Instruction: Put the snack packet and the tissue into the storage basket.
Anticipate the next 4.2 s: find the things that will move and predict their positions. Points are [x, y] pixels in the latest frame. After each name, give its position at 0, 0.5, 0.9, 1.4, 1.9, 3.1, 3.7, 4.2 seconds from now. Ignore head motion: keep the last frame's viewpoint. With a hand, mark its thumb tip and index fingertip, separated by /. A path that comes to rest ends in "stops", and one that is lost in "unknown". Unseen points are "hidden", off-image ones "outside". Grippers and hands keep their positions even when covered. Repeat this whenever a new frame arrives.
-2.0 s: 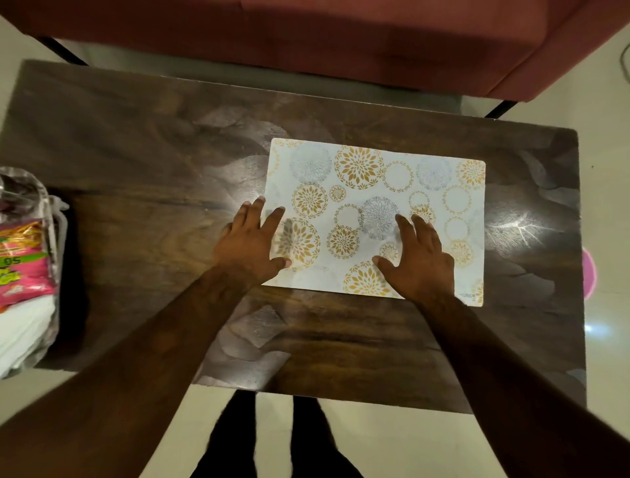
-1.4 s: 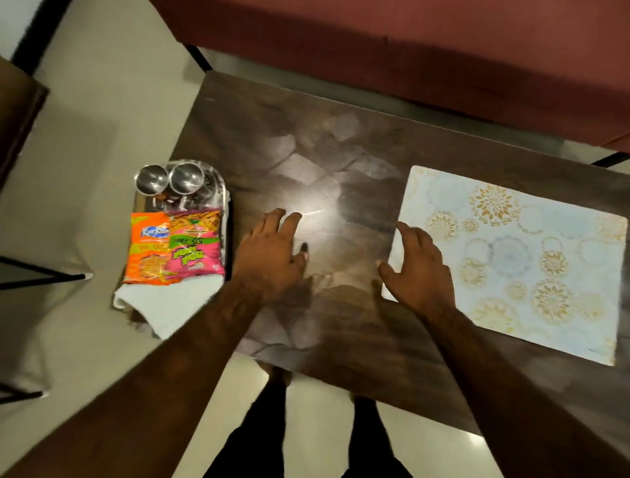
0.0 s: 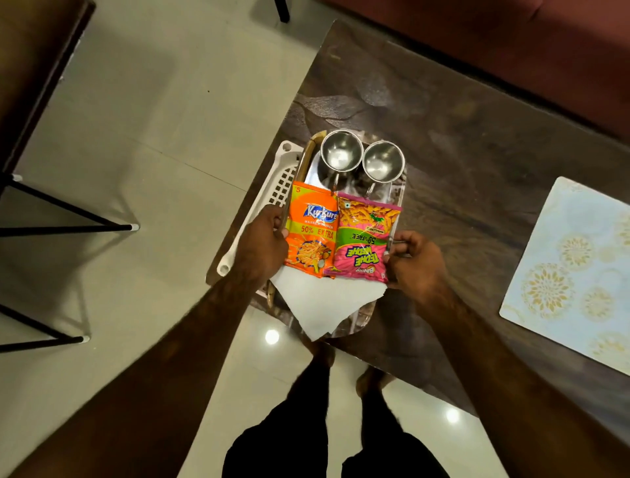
printed serving tray: [337, 235] [407, 258] [404, 264] [393, 260] stops
orange Kurkure snack packet: [312, 230] [312, 230] [312, 230] [312, 230] [312, 230] [305, 230] [244, 223] [244, 223]
pink snack packet: [362, 238] [362, 238] [362, 238] [362, 238] [362, 238] [333, 257] [285, 235] [285, 235]
white folded tissue: [325, 302] [325, 302] [325, 302] [325, 302] [325, 302] [325, 302] [325, 302] [372, 319]
white plastic storage basket: [266, 202] [266, 202] [266, 202] [275, 215] [272, 218] [279, 220] stops
left hand: [281, 227]/[286, 221] [352, 254]/[355, 260] [351, 253]/[350, 244] [322, 251]/[313, 241] [326, 249]/[318, 238] [296, 240]/[302, 233] [319, 267]/[314, 265] [366, 327]/[352, 312]
right hand: [390, 260]/[386, 244] [456, 292]/[450, 279] [450, 297]/[443, 280] [436, 295]/[435, 280] [434, 295]/[431, 278] [349, 250]/[356, 253] [379, 267]/[368, 257] [377, 322]/[377, 309]

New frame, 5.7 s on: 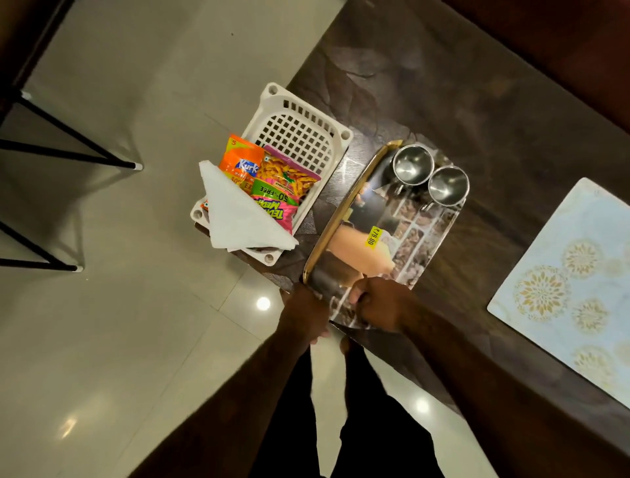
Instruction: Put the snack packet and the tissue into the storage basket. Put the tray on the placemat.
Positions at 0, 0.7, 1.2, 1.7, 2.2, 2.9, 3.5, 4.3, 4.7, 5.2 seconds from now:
white folded tissue: [236, 219] [236, 219] [236, 219] [236, 219] [236, 219] [236, 219] [236, 219] [244, 213] [244, 220] [266, 221]
steel cup: [448, 186] [448, 186] [440, 201] [449, 201] [444, 208] [438, 211] [449, 212] [440, 211] stops
left hand: [328, 294]/[320, 300] [371, 270]/[361, 264] [401, 194]/[426, 153] [401, 201]/[416, 146] [407, 194]/[416, 146] [411, 196]/[423, 149] [386, 216]/[402, 157] [217, 209]/[207, 194] [230, 213]/[224, 193] [250, 219]/[258, 210]
right hand: [359, 309]/[350, 306] [438, 200]/[472, 176] [427, 223]/[448, 174] [437, 216]/[455, 185] [446, 224]/[456, 192] [429, 232]/[449, 197] [433, 233]/[462, 192] [276, 219]/[276, 203] [237, 204]/[247, 200] [271, 206]/[265, 192]

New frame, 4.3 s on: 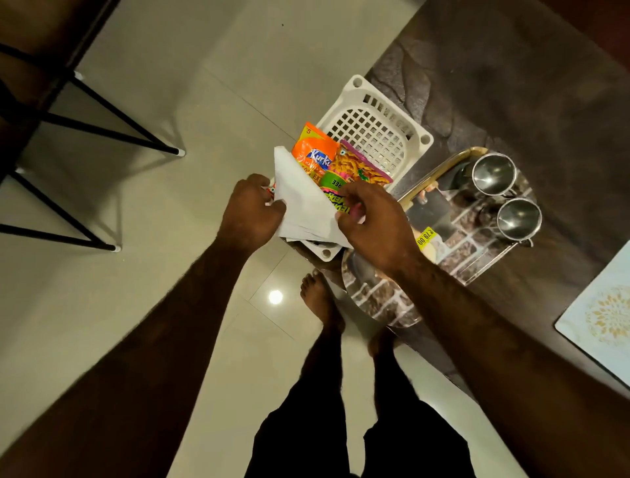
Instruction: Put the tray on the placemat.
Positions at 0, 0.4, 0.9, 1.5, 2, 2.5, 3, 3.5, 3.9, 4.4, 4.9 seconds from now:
orange Kurkure snack packet: [315, 160] [315, 160] [315, 160] [315, 160] [315, 160] [315, 160] [315, 160] [315, 160] [315, 160] [315, 160] [319, 172]
pink snack packet: [349, 179] [349, 179] [349, 179] [349, 179] [349, 179] [349, 179] [350, 184] [414, 207] [431, 215] [442, 204] [442, 204]
white folded tissue: [306, 207] [304, 214] [331, 217] [396, 292] [383, 277] [384, 286] stops
left hand: [278, 202]/[267, 186] [291, 207]/[285, 186] [318, 214]/[324, 205] [381, 293]/[372, 283] [377, 292]/[350, 273] [314, 201]/[298, 198] [352, 199]/[329, 168] [412, 216]/[394, 194] [423, 220]/[403, 199] [401, 205]/[387, 183] [302, 168]/[282, 144]
right hand: [342, 216]/[340, 199] [301, 198]/[309, 194] [337, 202]/[330, 187] [399, 281]/[389, 263] [395, 267]/[385, 247] [354, 199]/[362, 181] [346, 176]/[347, 169] [423, 204]/[418, 201] [429, 215]/[436, 212] [449, 237]/[461, 238] [336, 202]/[351, 180]

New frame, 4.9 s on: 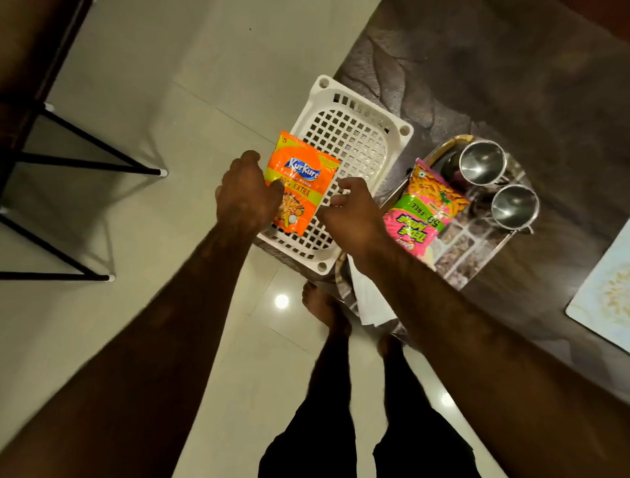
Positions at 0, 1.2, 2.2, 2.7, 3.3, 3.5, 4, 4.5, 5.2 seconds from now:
orange Kurkure snack packet: [298, 182] [405, 229] [459, 257] [463, 262] stops
white folded tissue: [370, 298] [370, 298] [370, 298] [370, 298] [363, 277] [362, 277] [372, 291] stops
left hand: [280, 181]/[256, 158] [368, 200]/[373, 201] [449, 262]/[420, 245] [356, 286]/[348, 292] [367, 309]/[353, 300] [365, 309]/[344, 301] [297, 249]/[304, 252] [337, 303]/[332, 306] [364, 299]/[341, 282]
right hand: [319, 213]/[333, 187] [433, 238]/[429, 218] [482, 257]/[492, 244] [477, 309]/[472, 300] [386, 303]/[374, 273] [389, 301]/[376, 276] [419, 313]/[408, 310] [549, 214]/[536, 206] [494, 135]/[481, 159]

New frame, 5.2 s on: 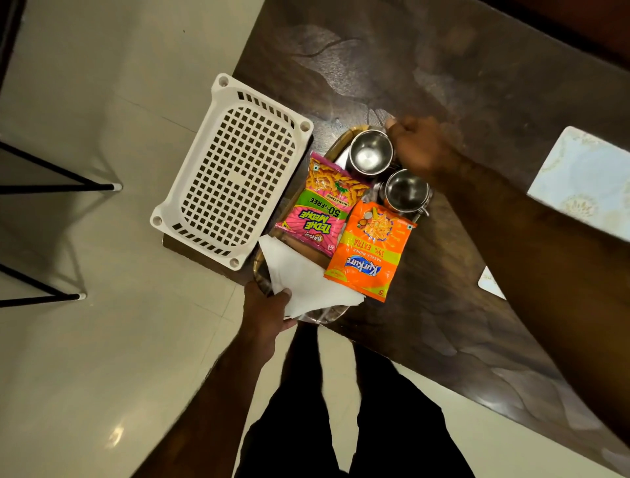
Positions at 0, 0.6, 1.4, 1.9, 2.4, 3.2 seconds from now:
printed serving tray: [343, 227] [371, 268] [605, 284] outside [625, 253] [622, 256]
left hand: [291, 293]/[272, 279] [287, 304]/[274, 269] [533, 224]/[542, 185] [581, 223]/[596, 205] [556, 211]/[573, 197] [559, 224]/[566, 200]
right hand: [391, 120]/[388, 145] [506, 174]/[481, 185] outside outside outside outside

